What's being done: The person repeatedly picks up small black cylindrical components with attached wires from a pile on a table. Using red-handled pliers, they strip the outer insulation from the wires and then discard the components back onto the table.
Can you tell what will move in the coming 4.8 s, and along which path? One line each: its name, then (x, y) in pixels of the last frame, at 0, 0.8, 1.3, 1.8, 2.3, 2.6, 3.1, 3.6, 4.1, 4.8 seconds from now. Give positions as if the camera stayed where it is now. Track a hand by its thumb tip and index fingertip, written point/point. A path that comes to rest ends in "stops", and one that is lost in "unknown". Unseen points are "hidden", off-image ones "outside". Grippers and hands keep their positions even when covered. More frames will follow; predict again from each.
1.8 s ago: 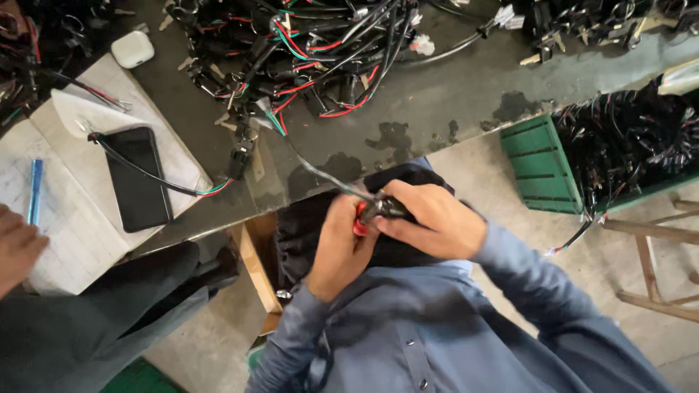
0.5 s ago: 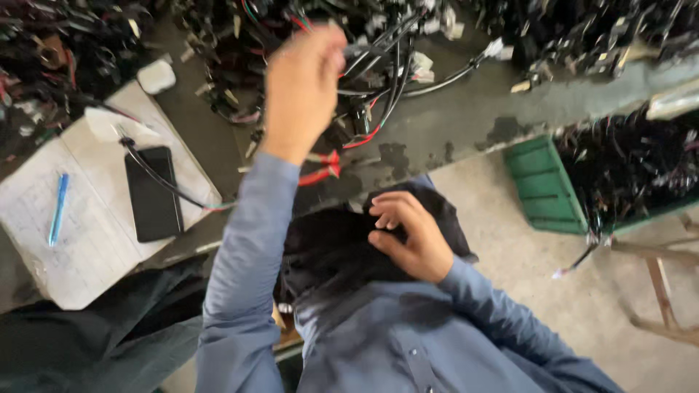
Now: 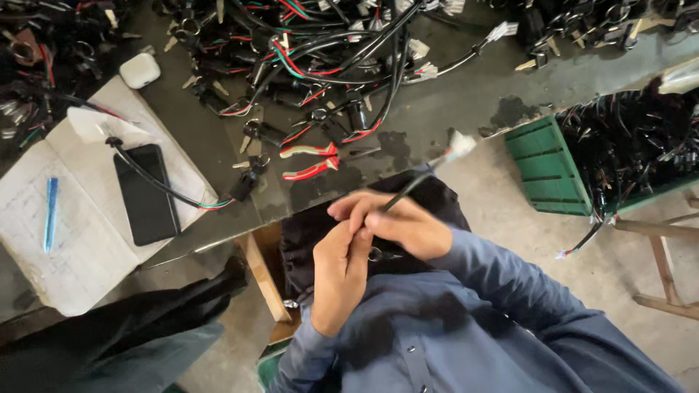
red-handled pliers: (325, 158) (325, 158) (325, 158) (325, 158) (325, 158) (325, 158) (325, 158) (325, 158) (325, 158) (367, 230)
black key switch with cable: (393, 201) (280, 214) (307, 199) (359, 210) (318, 190) (317, 199) (304, 201) (307, 217) (324, 203) (333, 200)
left hand: (367, 227)/(369, 218) (270, 227)/(304, 233) (305, 222)/(334, 228) (351, 230)/(358, 242) (343, 212)/(327, 191) (347, 220)/(337, 201) (357, 229)/(337, 201) (361, 232)/(362, 220) (362, 230)/(346, 202) (380, 236)/(373, 221)
right hand: (389, 198)/(374, 197) (353, 236)/(355, 213) (363, 241)/(360, 216) (407, 204)/(381, 194) (364, 227)/(361, 209) (366, 232)/(362, 210) (360, 246)/(355, 220) (366, 238)/(370, 218) (383, 243)/(376, 228) (388, 237)/(371, 210)

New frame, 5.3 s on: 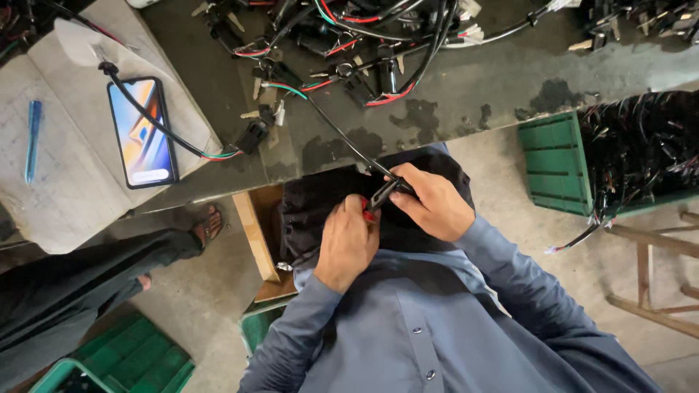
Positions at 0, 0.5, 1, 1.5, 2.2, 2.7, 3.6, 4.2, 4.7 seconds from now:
red-handled pliers: (371, 206) (374, 200) (386, 207) (358, 178) (362, 114) stops
black key switch with cable: (355, 150) (350, 153) (339, 199) hidden hidden hidden hidden hidden hidden
black key switch with cable and grommet: (183, 144) (183, 144) (183, 144) (183, 144) (185, 108) (324, 157) (410, 202) (334, 179) (342, 170)
left hand: (377, 214)/(365, 207) (383, 210)/(370, 197) (390, 201)/(385, 184) (369, 188)/(348, 169) (205, 116)/(161, 98) (330, 171)/(340, 155) (399, 206)/(396, 213) (325, 178)/(349, 182) (368, 197)/(358, 171)
right hand: (394, 196)/(390, 177) (396, 191)/(401, 166) (411, 234)/(405, 211) (577, 91)/(629, 72) (387, 205)/(390, 195) (401, 176)/(395, 152) (448, 158)/(428, 159) (377, 218)/(376, 215) (379, 210)/(375, 192)

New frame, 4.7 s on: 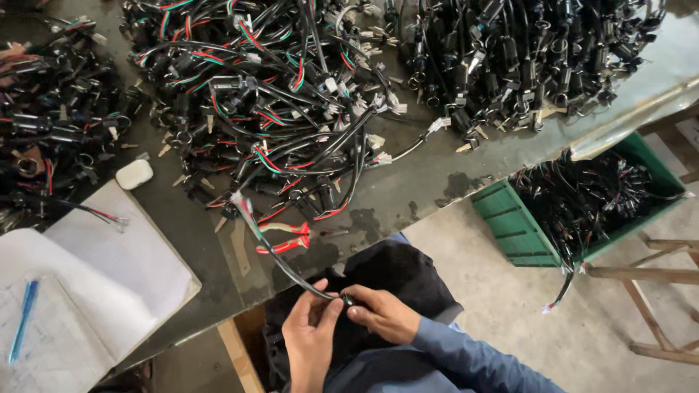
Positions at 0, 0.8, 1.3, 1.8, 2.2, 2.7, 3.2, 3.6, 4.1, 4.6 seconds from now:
red-handled pliers: (298, 237) (298, 237) (298, 237) (298, 237) (305, 252) (336, 316) (349, 298) stops
black key switch with cable and grommet: (305, 284) (300, 304) (311, 295) (308, 305) (351, 244) (332, 250) (343, 251) (334, 242) (319, 252) (316, 252)
left hand: (337, 303)/(324, 282) (357, 314)/(357, 301) (353, 308)/(354, 302) (362, 328)/(364, 318) (321, 256)/(301, 227) (350, 325)/(346, 314) (362, 309)/(354, 286) (357, 310)/(348, 297) (350, 305)/(339, 300) (360, 296)/(348, 288)
right hand: (348, 312)/(341, 297) (358, 321)/(355, 309) (358, 320)/(363, 309) (364, 325)/(361, 332) (368, 292)/(369, 274) (369, 297)/(363, 277) (377, 290)/(364, 269) (366, 287)/(355, 260) (358, 281)/(351, 262) (356, 290)/(356, 270)

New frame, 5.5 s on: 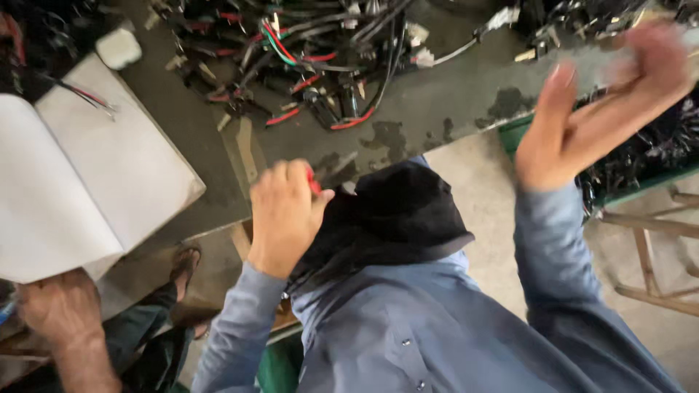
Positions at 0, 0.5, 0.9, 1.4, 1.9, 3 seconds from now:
red-handled pliers: (313, 182) (287, 138) stops
black key switch with cable: hidden (370, 10) (407, 177) (316, 186) (308, 169) (311, 189)
left hand: (334, 193)/(310, 173) (355, 27)/(356, 9) (378, 211)/(377, 204) (313, 203)/(334, 213) (344, 206)/(324, 171) (355, 226)/(358, 207)
right hand: (483, 130)/(492, 104) (399, 198)/(404, 182) (396, 182)/(389, 188) (372, 226)/(364, 212) (366, 221)/(358, 202) (363, 223)/(365, 210)

